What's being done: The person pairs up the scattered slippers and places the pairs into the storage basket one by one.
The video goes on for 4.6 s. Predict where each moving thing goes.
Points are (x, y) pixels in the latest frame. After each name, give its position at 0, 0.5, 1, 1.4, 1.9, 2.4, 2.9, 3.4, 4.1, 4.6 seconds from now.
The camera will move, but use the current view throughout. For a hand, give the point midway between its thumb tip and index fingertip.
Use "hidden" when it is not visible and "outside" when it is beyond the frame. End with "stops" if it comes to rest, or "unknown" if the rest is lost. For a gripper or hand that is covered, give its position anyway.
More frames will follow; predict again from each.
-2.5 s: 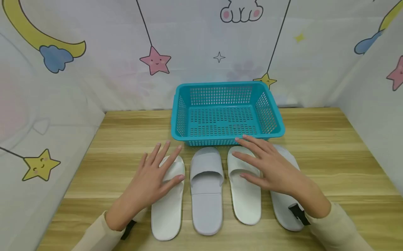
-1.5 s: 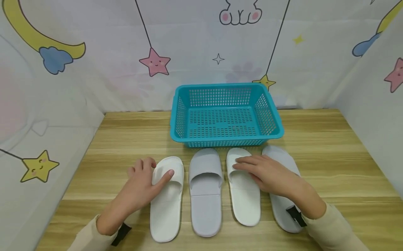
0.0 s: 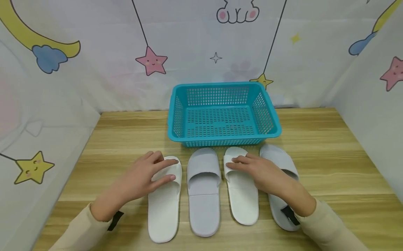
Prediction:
white ribbed slipper: (164, 199) (164, 199) (164, 199) (164, 199) (164, 199) (165, 198) (171, 200) (172, 201) (169, 203) (169, 203)
left hand: (172, 170) (164, 169) (164, 172) (165, 173) (163, 174) (160, 174) (167, 175) (169, 175) (162, 177) (163, 178)

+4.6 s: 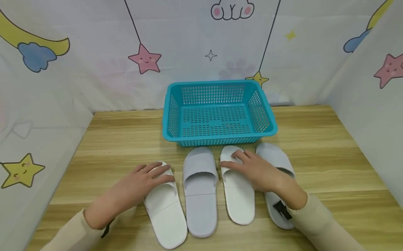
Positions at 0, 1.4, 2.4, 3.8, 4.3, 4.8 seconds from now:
white ribbed slipper: (164, 205) (161, 209) (175, 189) (190, 167) (195, 170) (193, 170)
left hand: (158, 179) (149, 190) (156, 181) (172, 164) (176, 167) (175, 167)

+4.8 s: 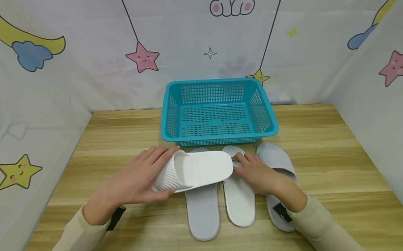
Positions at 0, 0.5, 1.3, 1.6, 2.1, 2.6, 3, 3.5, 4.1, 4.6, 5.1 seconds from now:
white ribbed slipper: (192, 171) (191, 172) (186, 173) (185, 173) (187, 174) (186, 171) (184, 170) (184, 172) (185, 173) stops
white ribbed slipper: (239, 186) (239, 186) (239, 190) (236, 190) (233, 191) (234, 187) (234, 186) (235, 185) (235, 172) (232, 170) (229, 169)
left hand: (174, 168) (173, 169) (168, 171) (167, 171) (167, 172) (166, 170) (164, 169) (165, 171) (169, 172) (172, 172) (174, 172)
right hand: (237, 171) (239, 168) (239, 167) (236, 169) (234, 178) (240, 176) (242, 177) (243, 177) (244, 166) (242, 162) (239, 161)

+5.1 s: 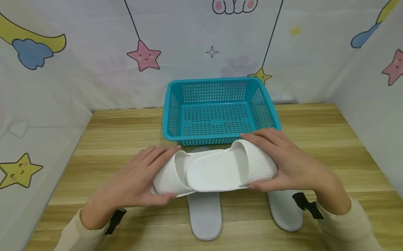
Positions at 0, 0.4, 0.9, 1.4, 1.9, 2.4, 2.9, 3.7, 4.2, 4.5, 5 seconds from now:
white ribbed slipper: (190, 172) (193, 172) (195, 174) (198, 173) (202, 173) (207, 174) (208, 175) (209, 176) stops
white ribbed slipper: (232, 168) (228, 166) (224, 167) (221, 166) (217, 167) (214, 169) (214, 169) (212, 172) stops
left hand: (176, 171) (179, 171) (183, 172) (187, 171) (190, 169) (195, 170) (195, 169) (198, 171) (200, 174) stops
right hand: (242, 160) (237, 160) (233, 161) (230, 160) (226, 162) (223, 163) (222, 162) (218, 164) stops

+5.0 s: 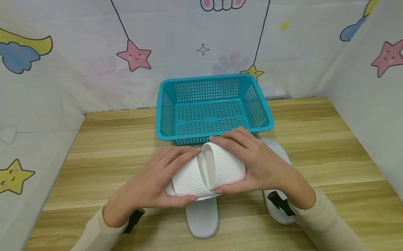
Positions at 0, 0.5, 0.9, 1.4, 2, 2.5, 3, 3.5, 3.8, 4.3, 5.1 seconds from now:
white ribbed slipper: (205, 175) (204, 173) (207, 168) (210, 163) (211, 157) (220, 148) (217, 139) (215, 137) (213, 136) (210, 134) (201, 120)
white ribbed slipper: (207, 172) (205, 169) (207, 165) (210, 158) (212, 152) (221, 143) (218, 135) (215, 133) (213, 132) (211, 130) (200, 116)
left hand: (195, 173) (194, 169) (193, 167) (178, 159) (167, 154) (175, 156) (177, 156) (179, 153) (177, 152) stops
right hand: (210, 164) (210, 163) (213, 159) (221, 152) (224, 146) (233, 139) (229, 132) (228, 131) (225, 130) (223, 127) (212, 114)

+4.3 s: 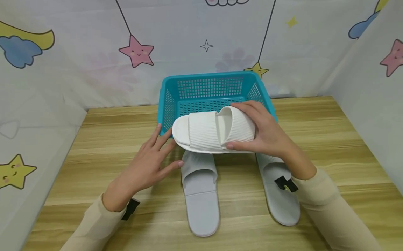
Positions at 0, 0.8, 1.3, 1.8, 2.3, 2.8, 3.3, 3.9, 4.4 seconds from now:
white ribbed slipper: (213, 132) (203, 119) (204, 112) (205, 110) (203, 106) (205, 102) (206, 99) (203, 99) (206, 100)
white ribbed slipper: (213, 128) (203, 114) (204, 108) (205, 105) (203, 102) (204, 97) (205, 95) (202, 96) (205, 96)
right hand: (226, 126) (215, 112) (215, 107) (215, 104) (213, 102) (213, 96) stops

